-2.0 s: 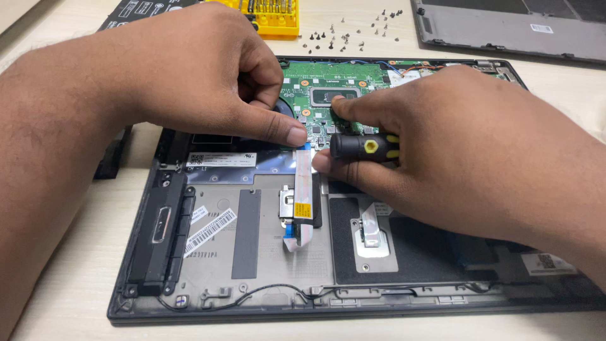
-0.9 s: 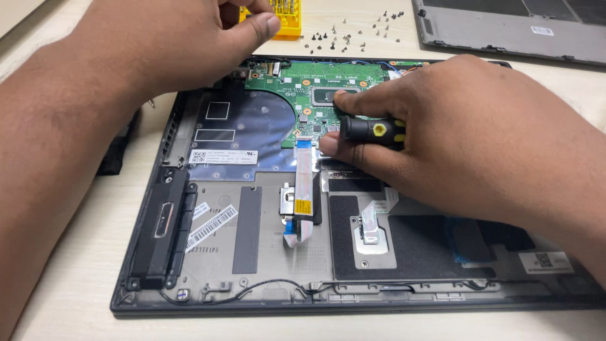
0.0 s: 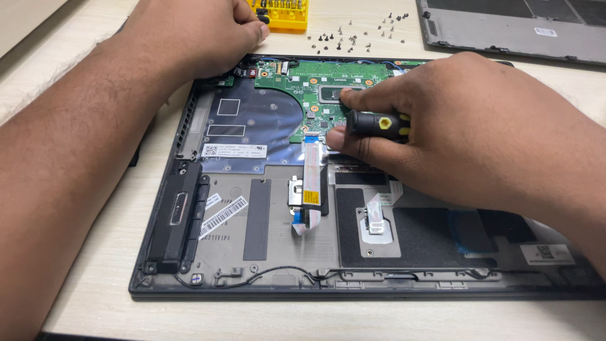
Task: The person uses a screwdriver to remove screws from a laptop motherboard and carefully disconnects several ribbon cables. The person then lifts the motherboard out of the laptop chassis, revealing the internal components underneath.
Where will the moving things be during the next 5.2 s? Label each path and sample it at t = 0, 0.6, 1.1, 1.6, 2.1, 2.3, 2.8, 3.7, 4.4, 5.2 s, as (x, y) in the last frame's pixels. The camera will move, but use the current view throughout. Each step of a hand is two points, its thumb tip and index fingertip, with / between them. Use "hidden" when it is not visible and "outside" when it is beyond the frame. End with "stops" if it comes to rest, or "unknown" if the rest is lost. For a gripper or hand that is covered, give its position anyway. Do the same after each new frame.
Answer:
black and yellow screwdriver: (382, 124) (386, 123) (384, 130) (382, 136) (383, 141) (382, 145) (384, 144) (390, 137) (369, 138) (426, 97)
left hand: (262, 38)/(249, 34) (330, 95)/(328, 81) (326, 95)/(331, 81) (324, 100)/(331, 88) (327, 101)/(334, 88) (324, 103)/(332, 88) (324, 103)/(333, 87) outside/(284, 7) (285, 25)/(276, 40) (322, 97)/(314, 93)
right hand: (354, 144)/(369, 108) (352, 146)/(369, 114) (349, 151)/(363, 116) (342, 149)/(356, 113) (344, 150)/(357, 113) (345, 152)/(360, 116) (348, 153)/(360, 113) (357, 148)/(363, 104) (338, 147)/(346, 104) (404, 121)/(411, 96)

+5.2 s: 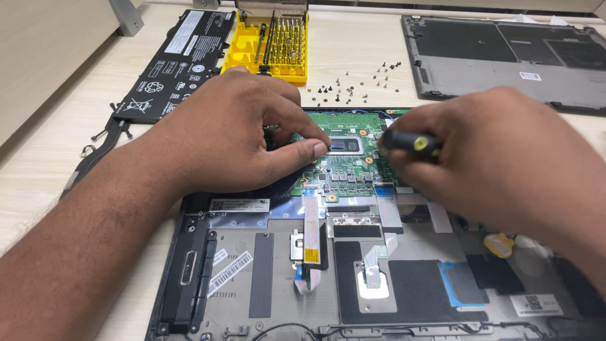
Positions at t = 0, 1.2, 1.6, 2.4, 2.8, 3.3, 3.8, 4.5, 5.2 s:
black and yellow screwdriver: (417, 144) (452, 106) (459, 104) (467, 94) (470, 96) (472, 94) (472, 101) (475, 101) (491, 93)
left hand: (320, 152)/(313, 145) (315, 145)/(301, 140) (332, 137)/(319, 129) (391, 114)/(396, 110) (391, 110)/(397, 105) (382, 107)/(393, 108) (377, 108)/(397, 109) (365, 107)/(396, 113) (380, 129)/(388, 114)
right hand: (397, 167)/(403, 142) (419, 129)/(414, 116) (430, 131)/(423, 123) (435, 119)/(427, 112) (432, 120)/(420, 112) (433, 119)/(426, 112) (438, 121)/(433, 113) (440, 122)/(432, 119) (502, 48)/(474, 91)

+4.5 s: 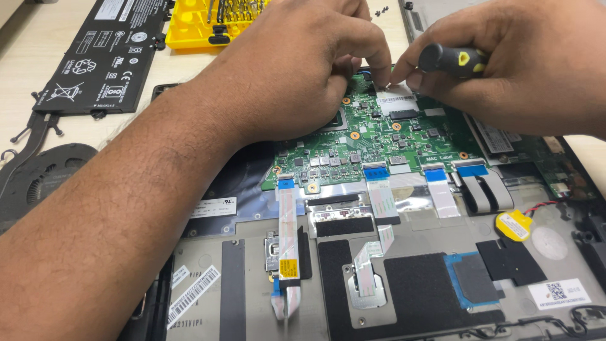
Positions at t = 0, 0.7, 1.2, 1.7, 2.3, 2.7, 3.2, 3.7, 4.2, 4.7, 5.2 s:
black and yellow screwdriver: (457, 61) (474, 49) (478, 83) (487, 78) (496, 97) (489, 119) (478, 142) (465, 160) (455, 168) (463, 143) (597, 156)
wide grey split ribbon cable with blue tab: (483, 189) (483, 189) (483, 189) (483, 189) (461, 190) (461, 189) (453, 187) (450, 187) (447, 190) (450, 177) (457, 172)
left hand: (335, 76)/(370, 80) (354, 101)/(362, 82) (353, 150)/(310, 136) (361, 148)/(314, 146) (359, 150)/(308, 149) (359, 151)/(313, 144) (355, 150)/(310, 147) (355, 152)/(312, 148) (356, 153)/(308, 149) (355, 150)/(309, 149) (353, 148)/(310, 146)
right hand: (421, 87)/(412, 84) outside/(456, 48) outside/(468, 57) (445, 129)/(446, 119) (461, 153)/(464, 137) (458, 161)/(459, 143) (460, 167)/(448, 148) (469, 185)/(444, 153) (469, 191)/(447, 151) (461, 169)/(438, 134) (506, 167)/(515, 157)

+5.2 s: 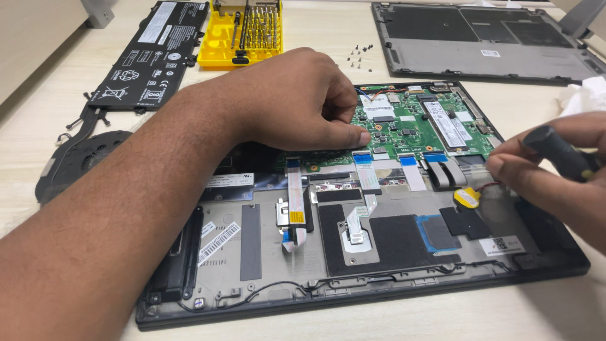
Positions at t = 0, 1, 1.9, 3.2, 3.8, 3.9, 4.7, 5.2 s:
black and yellow screwdriver: (561, 154) (489, 176) (502, 183) (580, 200) (509, 205) (511, 199) (498, 194) (492, 192)
wide grey split ribbon cable with blue tab: (444, 171) (436, 167) (447, 180) (458, 171) (444, 174) (447, 174) (443, 167) (443, 172)
right hand: (487, 165)/(494, 158) (436, 180)/(456, 172) (444, 198)/(459, 174) (490, 183)/(504, 174) (440, 207)/(451, 173) (435, 202)/(452, 162) (436, 188)/(450, 167) (437, 189)/(450, 161)

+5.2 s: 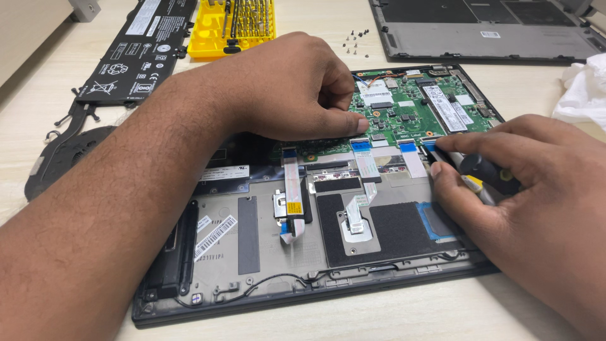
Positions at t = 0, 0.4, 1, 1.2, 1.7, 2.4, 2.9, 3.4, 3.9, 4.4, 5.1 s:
black and yellow screwdriver: (490, 173) (492, 173) (488, 172) (489, 169) (501, 164) (495, 165) (523, 151) (515, 173) (508, 176) (509, 164) (528, 158)
left hand: (355, 129)/(318, 127) (355, 129)/(318, 126) (355, 129)/(319, 129) (354, 129)/(318, 129) (356, 127)/(318, 127) (356, 128)/(315, 128) (356, 127)/(316, 127) (401, 159)/(412, 147) (423, 156)/(413, 143) (419, 155)/(402, 138) (422, 133)/(422, 126)
right hand: (434, 172)/(448, 144) (429, 165)/(449, 143) (433, 164)/(446, 145) (433, 161)/(445, 143) (463, 161)/(450, 148) (429, 162)/(446, 144) (469, 155)/(464, 146) (472, 171)/(447, 152) (470, 171)/(439, 151) (458, 164)/(447, 141) (461, 155)/(454, 132)

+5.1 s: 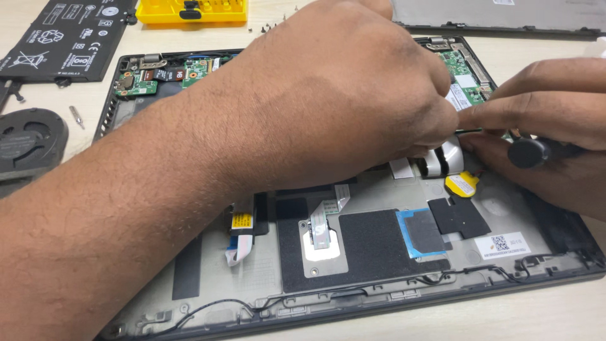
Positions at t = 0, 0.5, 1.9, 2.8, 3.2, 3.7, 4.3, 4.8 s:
black and yellow screwdriver: (535, 152) (531, 158) (558, 134) (525, 124) (546, 112) (552, 112) (518, 182) (521, 171)
wide grey split ribbon cable with blue tab: (441, 158) (438, 160) (442, 157) (443, 156) (437, 148) (434, 153) (434, 146) (434, 153)
left hand: (417, 126)/(417, 117) (425, 137)/(399, 125) (415, 142)/(403, 139) (449, 152)/(404, 147) (447, 108)/(406, 99) (434, 128)/(410, 129) (436, 117)/(415, 129) (432, 122)/(417, 134)
right hand: (461, 146)/(455, 121) (455, 151)/(447, 132) (469, 136)/(460, 125) (450, 147)/(453, 128) (459, 134)/(454, 124) (475, 120)/(500, 121) (483, 183)/(426, 154) (501, 169)/(446, 141)

